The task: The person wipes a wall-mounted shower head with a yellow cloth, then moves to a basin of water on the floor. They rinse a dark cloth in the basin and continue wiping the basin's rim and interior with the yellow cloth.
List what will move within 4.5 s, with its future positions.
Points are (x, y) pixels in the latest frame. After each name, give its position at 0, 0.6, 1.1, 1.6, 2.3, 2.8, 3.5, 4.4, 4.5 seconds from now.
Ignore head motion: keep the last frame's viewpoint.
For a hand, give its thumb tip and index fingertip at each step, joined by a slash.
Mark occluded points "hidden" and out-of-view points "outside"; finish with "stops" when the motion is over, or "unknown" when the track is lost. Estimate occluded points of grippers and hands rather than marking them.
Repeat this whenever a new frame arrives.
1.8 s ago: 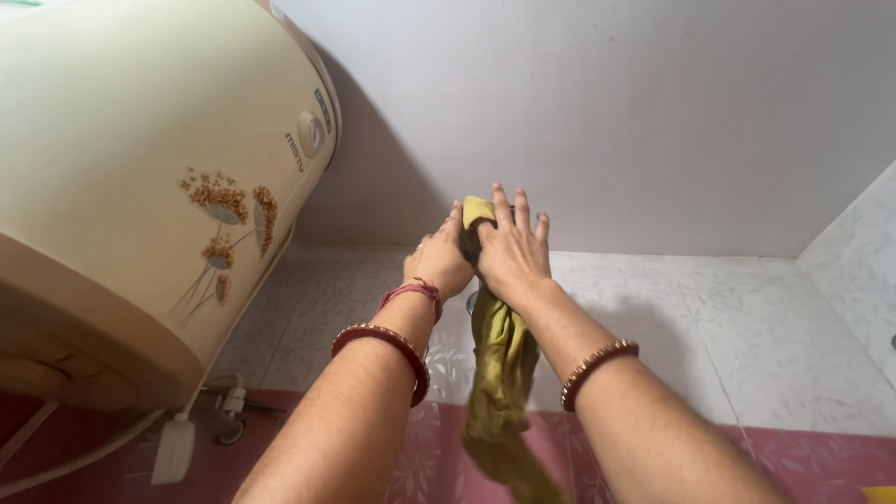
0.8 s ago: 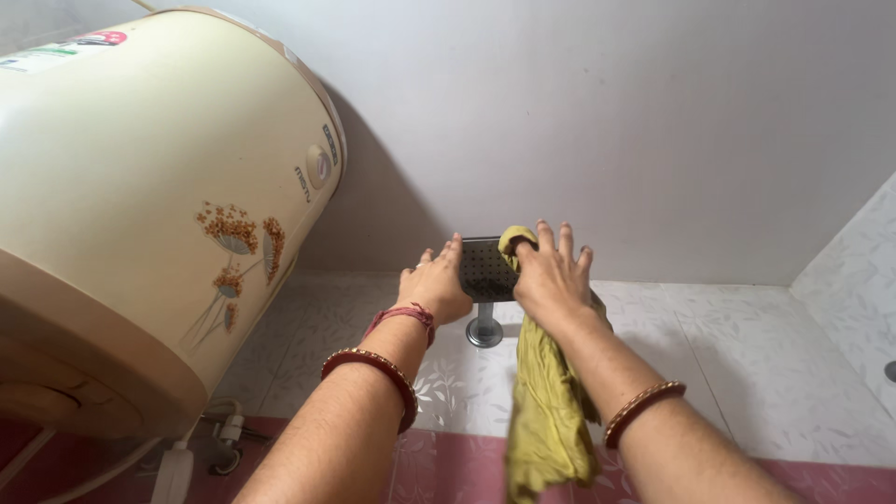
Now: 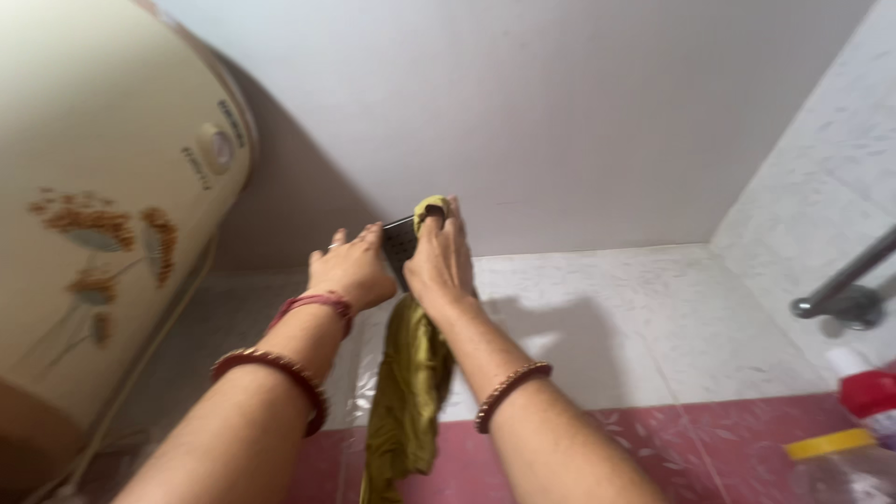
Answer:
yellow cloth: (410, 371) (409, 357) (474, 401) (480, 442) (463, 407) (494, 423) (542, 428) (490, 412) (484, 389)
left hand: (380, 278)/(376, 222) (384, 281)/(369, 222) (372, 277)/(374, 228) (380, 270)/(379, 237) (415, 193)/(383, 214) (420, 208)/(385, 222) (419, 222)/(378, 229) (392, 241)/(374, 213) (390, 243)/(368, 221)
right hand: (428, 253)/(441, 207) (429, 249)/(442, 226) (467, 309)/(474, 286) (457, 341)/(443, 321) (413, 276)/(413, 269) (432, 305)/(431, 297) (489, 343)/(485, 336) (453, 303)/(450, 294) (463, 279)/(462, 284)

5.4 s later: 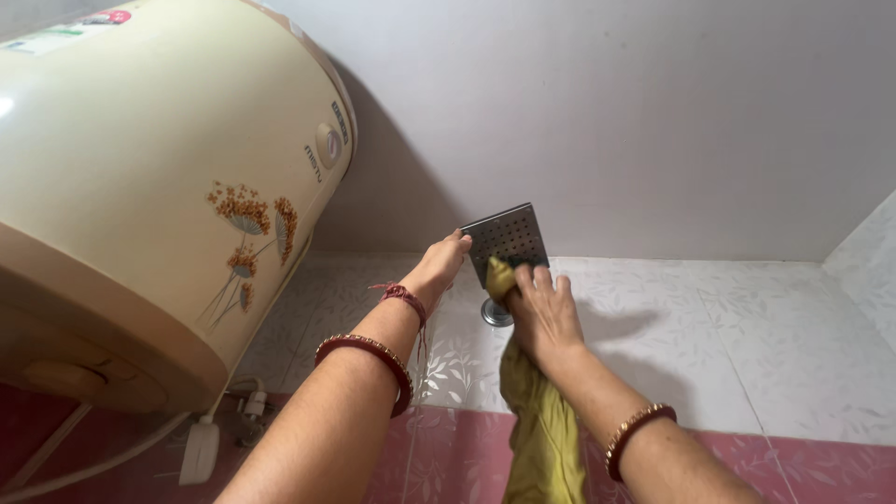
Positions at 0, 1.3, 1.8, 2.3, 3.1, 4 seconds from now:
yellow cloth: (539, 399) (573, 415) (527, 411) (526, 441) outside (516, 377)
left hand: (466, 240)/(456, 233) (465, 271)/(458, 220) (465, 265)/(456, 220) (479, 309)/(468, 266) (451, 431)/(437, 427) (487, 370)/(477, 319)
right hand: (523, 307)/(515, 295) (553, 308)/(546, 301) (511, 312)/(513, 299) (495, 335)/(498, 339) (547, 462)/(567, 444) (530, 332)/(540, 303)

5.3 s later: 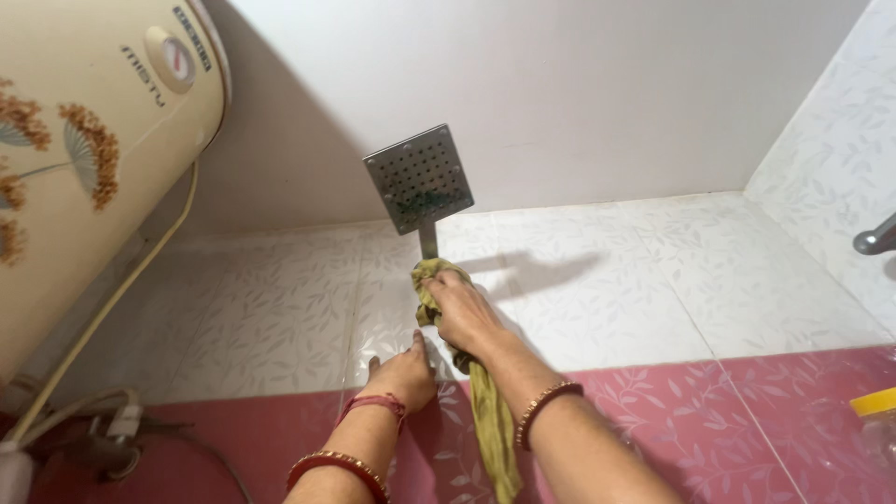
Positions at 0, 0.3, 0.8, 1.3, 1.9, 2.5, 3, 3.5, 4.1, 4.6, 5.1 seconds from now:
yellow cloth: (473, 364) (430, 288) (466, 300) (454, 337) (464, 403) outside outside hidden hidden hidden hidden
left hand: (424, 373)/(411, 328) (421, 375)/(418, 330) (426, 380)/(413, 333) (433, 376)/(420, 328) (389, 382)/(408, 365) (298, 428)/(275, 437) outside/(196, 449) unknown
right hand: (451, 313)/(424, 276) (433, 314)/(404, 270) (457, 243)/(452, 219) (439, 282)/(445, 243) (441, 363)/(423, 327) (441, 428)/(396, 391) (454, 391)/(347, 347) unknown

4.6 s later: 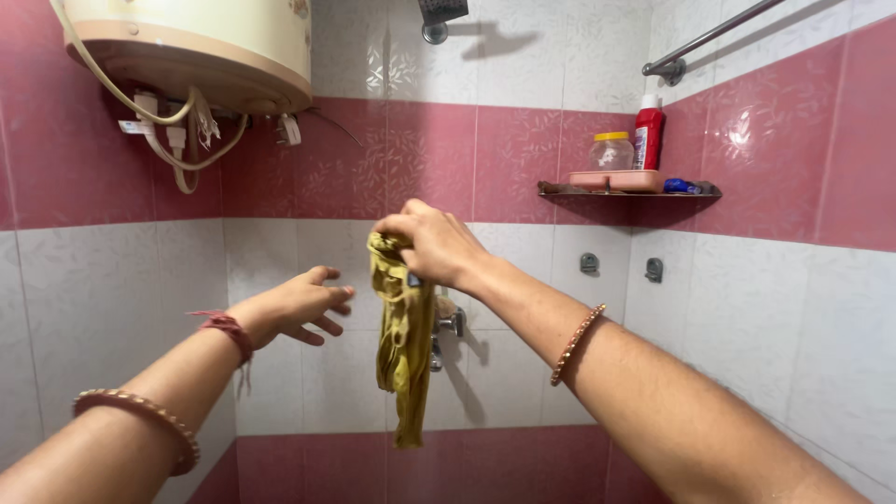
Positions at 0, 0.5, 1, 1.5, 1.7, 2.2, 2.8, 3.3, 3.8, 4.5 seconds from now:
yellow cloth: (402, 319) (412, 277) (472, 278) (529, 190) (548, 174) (576, 165) (576, 164) (579, 167) (574, 170) (552, 157)
clear jar with yellow lid: (610, 154) (610, 154) (610, 154) (610, 154) (610, 154) (610, 154) (610, 154) (640, 152) (636, 155) (649, 104)
left hand: (353, 290)/(336, 272) (423, 279)/(418, 245) (467, 263)/(461, 240) (529, 194)/(513, 161) (552, 174)/(536, 150) (576, 162)/(566, 141) (572, 157)/(568, 139) (573, 159)/(570, 143) (570, 164)/(567, 146) (545, 156)/(544, 131)
right hand: (402, 252)/(375, 234) (420, 252)/(410, 199) (522, 266)/(510, 219) (613, 178)/(619, 173) (641, 154)/(643, 151) (653, 142)/(654, 139) (631, 165)/(635, 137) (628, 167)/(643, 133) (624, 171)/(631, 137) (632, 111)/(639, 79)

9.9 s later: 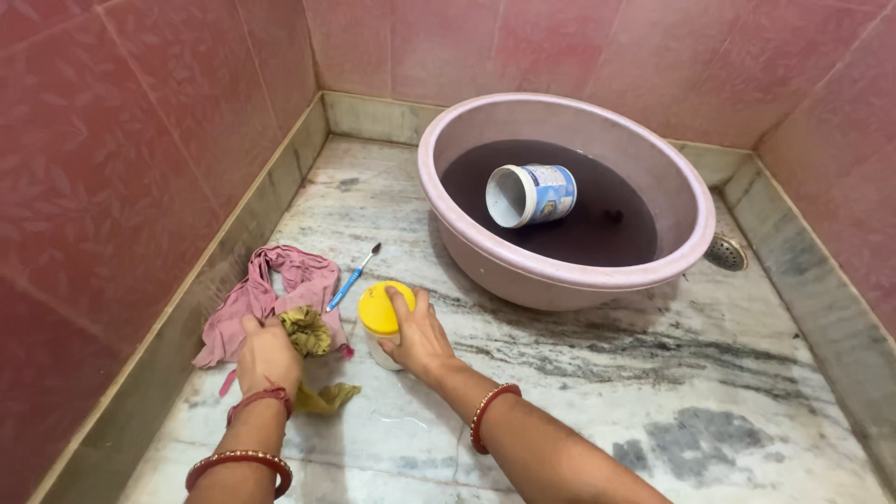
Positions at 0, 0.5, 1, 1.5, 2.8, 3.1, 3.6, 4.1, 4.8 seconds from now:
yellow cloth: (308, 350) (338, 472) stops
clear jar with yellow lid: (388, 325) (383, 346) (370, 355) stops
white and blue plastic tub: (531, 195) (531, 195) (531, 195) (531, 195) (513, 171) (516, 170) (480, 156) (354, 93) (326, 170)
left hand: (280, 344)/(276, 331) (333, 326)/(319, 308) (408, 299)/(401, 273) (444, 261)/(440, 242) (444, 190)/(455, 174) (492, 190)/(476, 140) (494, 135)/(467, 105) (361, 128)/(319, 103) (339, 193)/(318, 188)
right hand: (382, 346)/(390, 286) (400, 358)/(386, 294) (468, 295)/(462, 270) (528, 240)/(511, 236) (504, 197)/(507, 178) (524, 154)/(518, 184) (508, 159)/(466, 206) (366, 106)/(388, 87) (431, 142)/(434, 127)

